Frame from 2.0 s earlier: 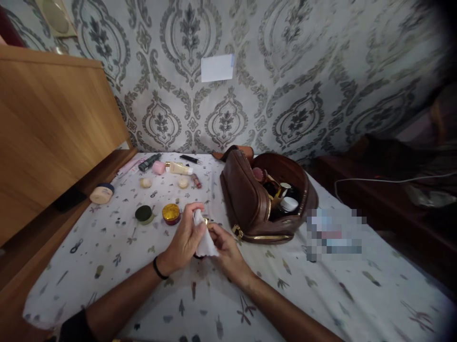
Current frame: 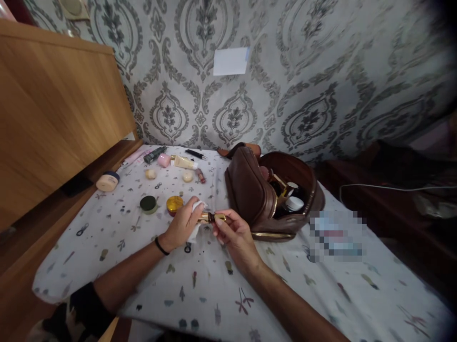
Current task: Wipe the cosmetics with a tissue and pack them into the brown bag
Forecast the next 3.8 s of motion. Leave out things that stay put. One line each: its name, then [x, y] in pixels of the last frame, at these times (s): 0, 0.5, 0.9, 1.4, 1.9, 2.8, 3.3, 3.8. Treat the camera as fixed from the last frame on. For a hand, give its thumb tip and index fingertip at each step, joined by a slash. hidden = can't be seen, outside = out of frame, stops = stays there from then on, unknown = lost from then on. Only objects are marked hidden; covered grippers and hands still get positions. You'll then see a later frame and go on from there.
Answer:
white tissue: [196, 219] [208, 225] [199, 232] [204, 228] [202, 229] [207, 224] [206, 231] [203, 248]
dark bottle with gold cap: [211, 218] [216, 220] [215, 217] [219, 215] [222, 215] [216, 222] [224, 215] [240, 230]
left hand: [203, 204]/[199, 213] [215, 226]/[220, 215] [209, 213]/[210, 214] [215, 220]/[211, 220] [217, 223]/[211, 220] [211, 212]/[219, 216] [219, 225]/[220, 217] [222, 224]/[217, 226]
right hand: [216, 219]/[216, 215] [220, 215]/[222, 223] [214, 221]/[212, 220] [217, 219]/[216, 218] [219, 218]/[213, 212] [205, 230]/[206, 231] [226, 216]/[221, 212] [246, 238]/[247, 235]

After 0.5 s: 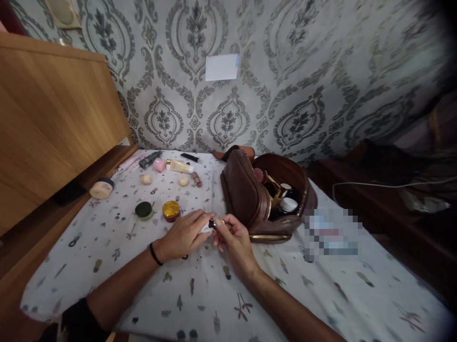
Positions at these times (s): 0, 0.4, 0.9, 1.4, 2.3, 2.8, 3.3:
white tissue: [205, 229] [196, 237] [201, 232] [199, 234] [203, 228] [203, 235] [200, 254]
dark bottle with gold cap: [213, 224] [211, 221] [215, 219] [218, 219] [212, 226] [220, 218] [236, 234]
left hand: [212, 231]/[217, 218] [206, 217]/[206, 218] [211, 224]/[208, 224] [213, 227]/[207, 224] [206, 216]/[215, 220] [215, 229]/[216, 221] [218, 228]/[214, 230]
right hand: [216, 219]/[218, 227] [210, 225]/[208, 224] [213, 223]/[212, 222] [215, 222]/[209, 216] [202, 235]/[203, 235] [222, 219]/[217, 216] [242, 242]/[243, 239]

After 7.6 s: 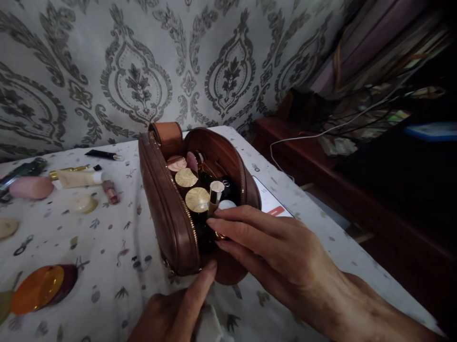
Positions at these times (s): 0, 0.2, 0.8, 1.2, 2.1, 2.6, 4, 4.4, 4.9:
white tissue: hidden [209, 328] [205, 323] outside [56, 270] [83, 198] [42, 340] outside outside
pink lip gloss tube: [110, 192] [110, 192] [110, 192] [110, 192] [110, 192] [110, 192] [128, 260] [123, 270] [114, 268]
right hand: [230, 233]/[207, 226] [230, 237]/[208, 228] [241, 278]/[239, 296] [235, 281]/[227, 295] outside [67, 318]/[69, 316] [55, 341]/[84, 301] [66, 336]/[63, 319] outside/[69, 306]

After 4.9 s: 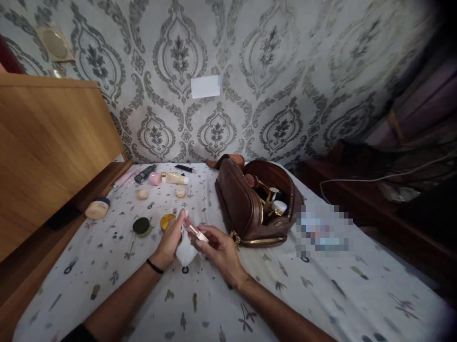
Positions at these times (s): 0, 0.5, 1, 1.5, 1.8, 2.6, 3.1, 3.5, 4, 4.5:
white tissue: [186, 246] [194, 234] [187, 245] [201, 235] [195, 233] [196, 245] [196, 249] [195, 246] [190, 238] [188, 239]
pink lip gloss tube: [197, 233] [204, 236] [194, 244] [203, 226] [198, 235] [199, 242] [211, 224] [212, 226] [203, 228] [199, 232]
left hand: [186, 209]/[191, 227] [201, 228]/[197, 214] [193, 218]/[192, 227] [198, 225]/[201, 208] [197, 221]/[200, 215] [199, 220]/[207, 219] [209, 234]/[212, 230] [208, 236]/[207, 225] [200, 224]/[198, 219] [198, 221]/[193, 224]
right hand: [195, 241]/[194, 230] [202, 233]/[197, 235] [191, 251]/[191, 244] [205, 236]/[200, 226] [197, 248]/[194, 235] [200, 237]/[198, 233] [214, 223]/[211, 218] [216, 221]/[214, 220] [211, 225]/[214, 237] [210, 225]/[202, 245]

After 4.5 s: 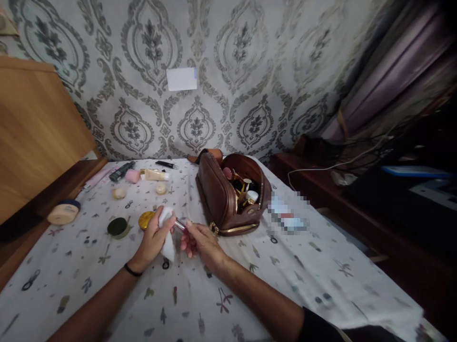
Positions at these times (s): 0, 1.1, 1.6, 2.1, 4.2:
white tissue: [167, 234] [170, 247] [217, 225] [265, 203] [255, 196]
pink lip gloss tube: [181, 226] [224, 212] [284, 185] [283, 189] hidden
left hand: [176, 215]/[172, 219] [179, 213]/[183, 231] unknown
right hand: [188, 218]/[182, 238] [230, 211]/[227, 203] [286, 185]/[284, 173] [284, 191]/[281, 180] [265, 198]/[255, 199]

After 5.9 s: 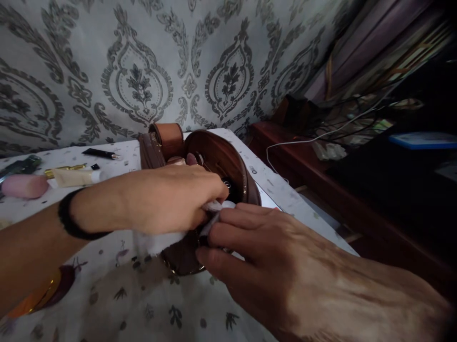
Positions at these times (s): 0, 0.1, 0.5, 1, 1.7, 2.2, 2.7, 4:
white tissue: [168, 237] [168, 238] [172, 229] [218, 247] [219, 246] hidden hidden [216, 197]
brown leather cosmetics bag: [201, 198] [200, 198] [201, 199] [210, 195] [213, 199] stops
left hand: [202, 207]/[208, 215] [202, 207]/[207, 215] [195, 205]/[194, 212] [197, 235]/[186, 246] [199, 238]/[198, 242] unknown
right hand: [221, 257]/[220, 257] [225, 255]/[224, 258] [224, 243]/[224, 255] [232, 250]/[231, 266] [264, 271]/[234, 266] [262, 271]/[236, 269] [265, 274]/[238, 269] [254, 262]/[230, 247]

